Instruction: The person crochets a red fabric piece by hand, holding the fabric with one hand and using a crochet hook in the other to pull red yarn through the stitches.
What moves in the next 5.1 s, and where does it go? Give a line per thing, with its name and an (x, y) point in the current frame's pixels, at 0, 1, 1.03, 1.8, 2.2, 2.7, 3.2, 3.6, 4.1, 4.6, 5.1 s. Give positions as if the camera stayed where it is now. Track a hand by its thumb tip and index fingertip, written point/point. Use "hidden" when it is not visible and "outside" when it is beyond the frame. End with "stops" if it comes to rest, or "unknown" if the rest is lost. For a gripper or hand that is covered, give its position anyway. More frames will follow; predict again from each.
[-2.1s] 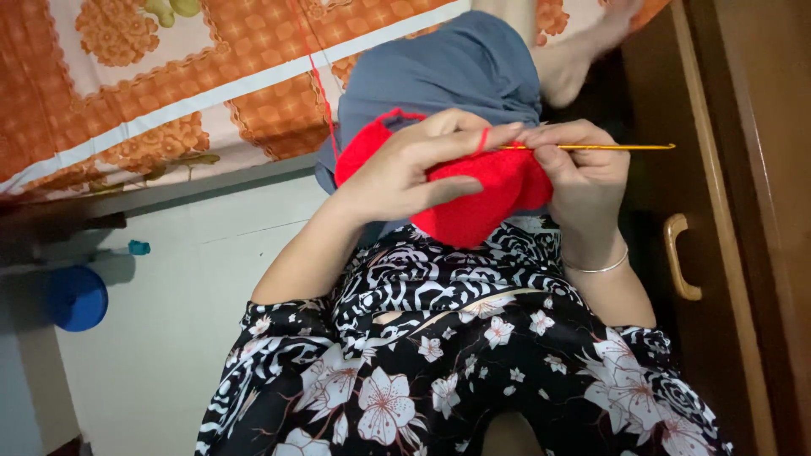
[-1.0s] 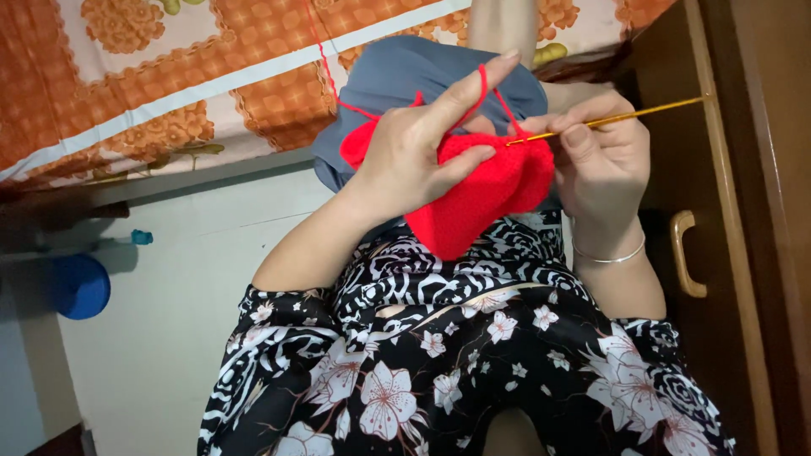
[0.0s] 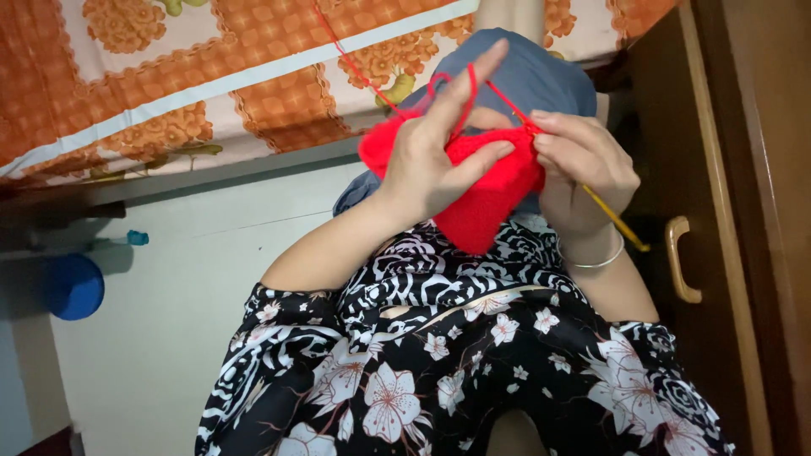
red crocheted fabric with trailing yarn: (479, 184) (481, 172) (481, 173) (474, 173) (470, 184) (454, 188) (467, 168) (476, 163) (481, 166) (478, 161) (475, 158)
gold crochet hook: (588, 190) (603, 135) (601, 135) (590, 139) (625, 147) (634, 149) (610, 97) (596, 105) (600, 93) (583, 113) (574, 116)
left hand: (504, 153)/(489, 59) (495, 137)/(525, 59) (496, 138)/(525, 61) (524, 144)/(510, 47) (503, 144)/(531, 67) (485, 160)/(533, 98) (494, 125)/(542, 75) (496, 125)/(537, 66) (506, 116)/(537, 61) (479, 111)/(506, 60) (478, 99)/(506, 54)
right hand: (533, 143)/(538, 137) (575, 131)/(563, 129) (573, 130)/(562, 128) (554, 129)/(547, 123) (572, 140)/(568, 137) (578, 152)/(563, 154) (587, 105)/(569, 107) (549, 104)/(537, 107) (557, 103)/(534, 97) (548, 137)/(550, 120) (554, 171)/(556, 92)

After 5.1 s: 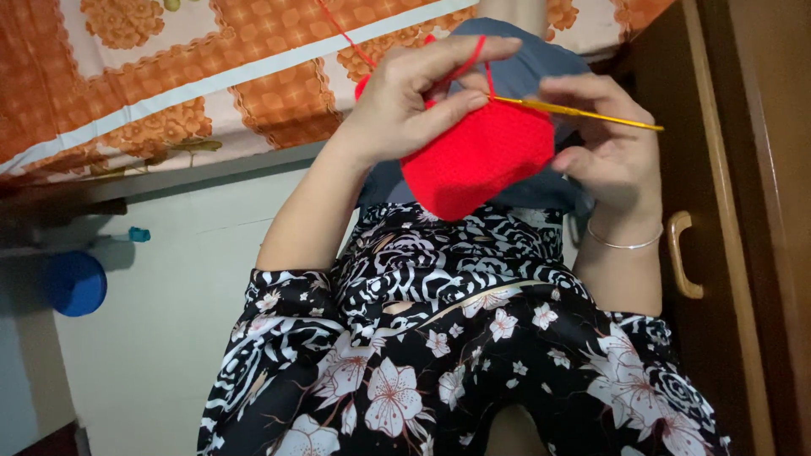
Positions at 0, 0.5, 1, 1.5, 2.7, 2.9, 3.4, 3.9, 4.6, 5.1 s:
red crocheted fabric with trailing yarn: (474, 155) (481, 164) (483, 158) (486, 157) (470, 173) (474, 170) (487, 193) (478, 173) (501, 148) (498, 161)
gold crochet hook: (574, 111) (587, 122) (596, 105) (591, 121) (614, 120) (607, 142) (565, 173) (616, 136) (588, 109) (593, 115)
left hand: (477, 95)/(505, 49) (505, 118)/(544, 73) (433, 139)/(439, 147) (504, 168)/(484, 42) (481, 138)/(504, 55) (482, 130)/(508, 46) (511, 139)/(494, 36) (487, 124)/(499, 30) (519, 106)/(539, 74) (519, 116)/(518, 50)
right hand: (553, 168)/(555, 88) (536, 126)/(539, 115) (553, 110)/(564, 108) (549, 125)/(557, 119) (566, 115)/(575, 114) (545, 131)/(560, 124) (531, 144)/(533, 134) (582, 128)/(577, 125) (575, 103)/(570, 77) (575, 109)/(569, 92)

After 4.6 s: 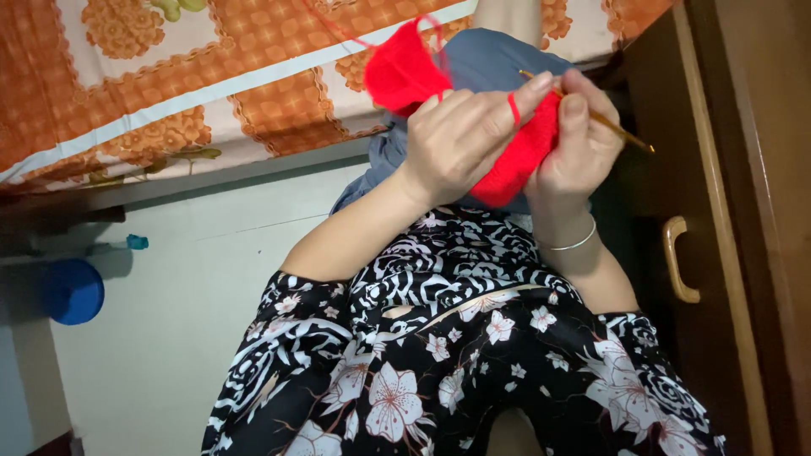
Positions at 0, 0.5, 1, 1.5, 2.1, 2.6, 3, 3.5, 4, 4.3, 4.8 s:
red crocheted fabric with trailing yarn: (501, 149) (498, 162) (493, 170) (475, 181) (451, 188) (484, 167) (487, 163) (488, 163) (485, 176) (483, 175) (488, 168)
gold crochet hook: (587, 111) (592, 117) (574, 110) (607, 135) (635, 125) (601, 114) (581, 127) (599, 116) (616, 113) (623, 117) (612, 143)
left hand: (519, 108)/(540, 76) (519, 118)/(518, 52) (507, 124)/(509, 43) (497, 135)/(519, 47) (474, 154)/(531, 89) (496, 129)/(540, 48) (507, 125)/(540, 48) (496, 145)/(529, 58) (491, 139)/(521, 75) (489, 137)/(523, 75) (491, 122)/(528, 73)
right hand: (575, 106)/(570, 80) (575, 112)/(568, 95) (573, 108)/(550, 96) (566, 127)/(558, 120) (585, 133)/(566, 131) (584, 110)/(560, 116) (537, 120)/(522, 116) (559, 111)/(559, 108) (573, 116)/(573, 111) (574, 118)/(574, 112) (541, 126)/(549, 126)

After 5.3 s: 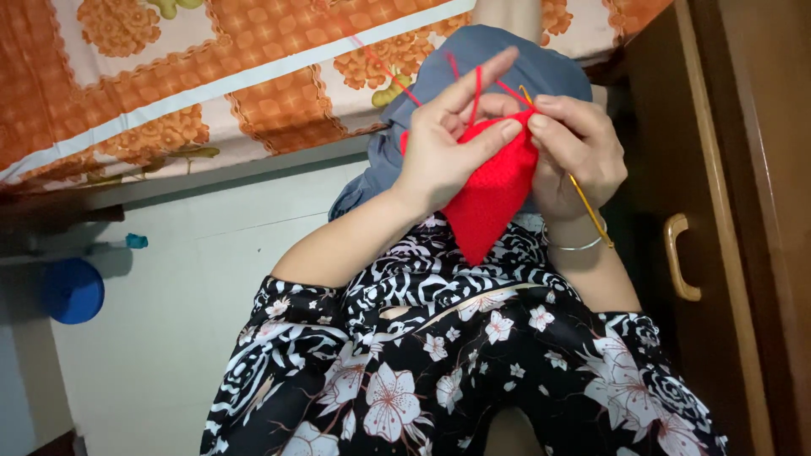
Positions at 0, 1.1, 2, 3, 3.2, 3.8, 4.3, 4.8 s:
red crocheted fabric with trailing yarn: (489, 185) (482, 172) (503, 158) (471, 183) (460, 188) (462, 188) (481, 189) (444, 193)
gold crochet hook: (566, 168) (591, 125) (594, 109) (617, 141) (621, 146) (619, 161) (605, 180) (623, 141)
left hand: (514, 134)/(507, 58) (501, 124)/(537, 78) (523, 128)/(532, 100) (494, 139)/(523, 63) (489, 145)/(533, 82) (495, 148)/(540, 86) (502, 150)/(531, 76) (475, 162)/(533, 123)
right hand: (533, 123)/(536, 120) (542, 119)/(544, 111) (573, 100)/(562, 87) (556, 130)/(552, 129) (558, 138)/(555, 136) (556, 141)/(558, 149) (555, 153)/(554, 153) (570, 145)/(562, 144)

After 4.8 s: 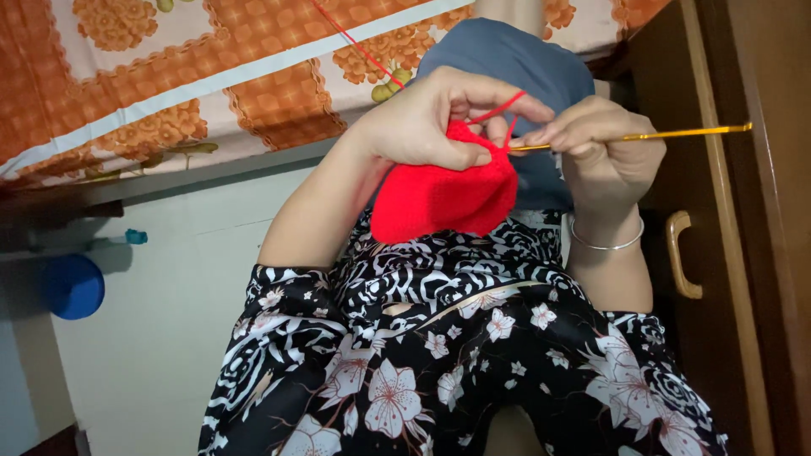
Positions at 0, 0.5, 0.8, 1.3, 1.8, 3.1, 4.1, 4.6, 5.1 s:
red crocheted fabric with trailing yarn: (446, 190) (482, 169) (485, 167) (493, 163) (482, 179) (483, 179) (485, 173) (494, 191) (492, 169)
gold crochet hook: (627, 138) (602, 111) (596, 115) (607, 108) (622, 113) (638, 127) (598, 156) (578, 176) (635, 133)
left hand: (477, 159)/(537, 120) (501, 125)/(547, 70) (510, 120)/(545, 63) (501, 141)/(528, 66) (493, 145)/(534, 83) (494, 134)/(533, 76) (494, 125)/(532, 73) (522, 145)/(538, 75) (498, 117)/(528, 91)
right hand: (573, 143)/(565, 141) (568, 113)/(550, 113) (554, 111)/(543, 112) (579, 104)/(565, 103) (589, 112)/(574, 117) (576, 109)/(577, 115) (532, 126)/(536, 125) (544, 133)/(548, 141) (592, 112)/(586, 123)

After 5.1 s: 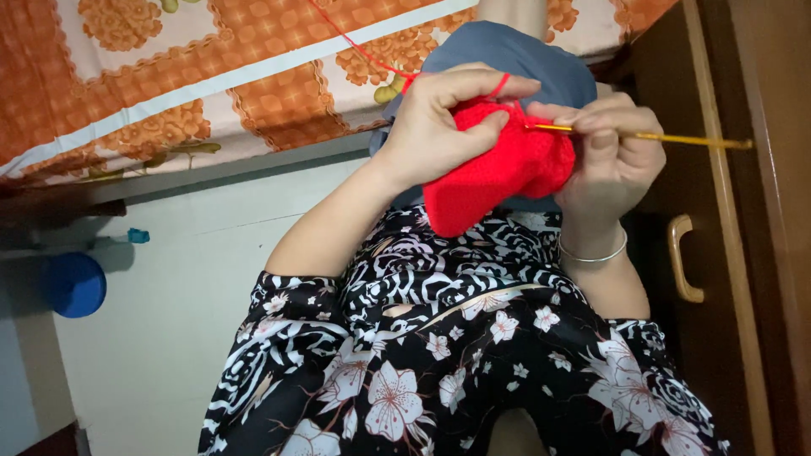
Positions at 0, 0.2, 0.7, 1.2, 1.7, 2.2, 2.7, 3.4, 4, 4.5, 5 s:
red crocheted fabric with trailing yarn: (492, 170) (494, 167) (499, 162) (489, 179) (476, 185) (457, 193) (481, 172) (466, 147) (454, 123) (443, 123) (437, 121)
gold crochet hook: (635, 134) (609, 123) (593, 109) (579, 141) (613, 163) (630, 127) (584, 118) (548, 106) (513, 58) (503, 55) (499, 55)
left hand: (498, 118)/(528, 91) (504, 127)/(543, 82) (523, 125)/(539, 87) (520, 129)/(520, 48) (501, 142)/(530, 68) (491, 158)/(540, 102) (506, 131)/(541, 73) (463, 94)/(482, 55) (462, 52)/(476, 26) (456, 55)/(468, 34) (451, 53)/(461, 35)
right hand: (592, 113)/(587, 123) (584, 119)/(568, 117) (578, 101)/(562, 84) (538, 129)/(533, 117) (556, 143)/(555, 140) (591, 132)/(574, 132) (543, 114)/(528, 115) (533, 125)/(537, 112) (508, 100)/(488, 88) (462, 119)/(454, 90) (452, 177)/(464, 125)

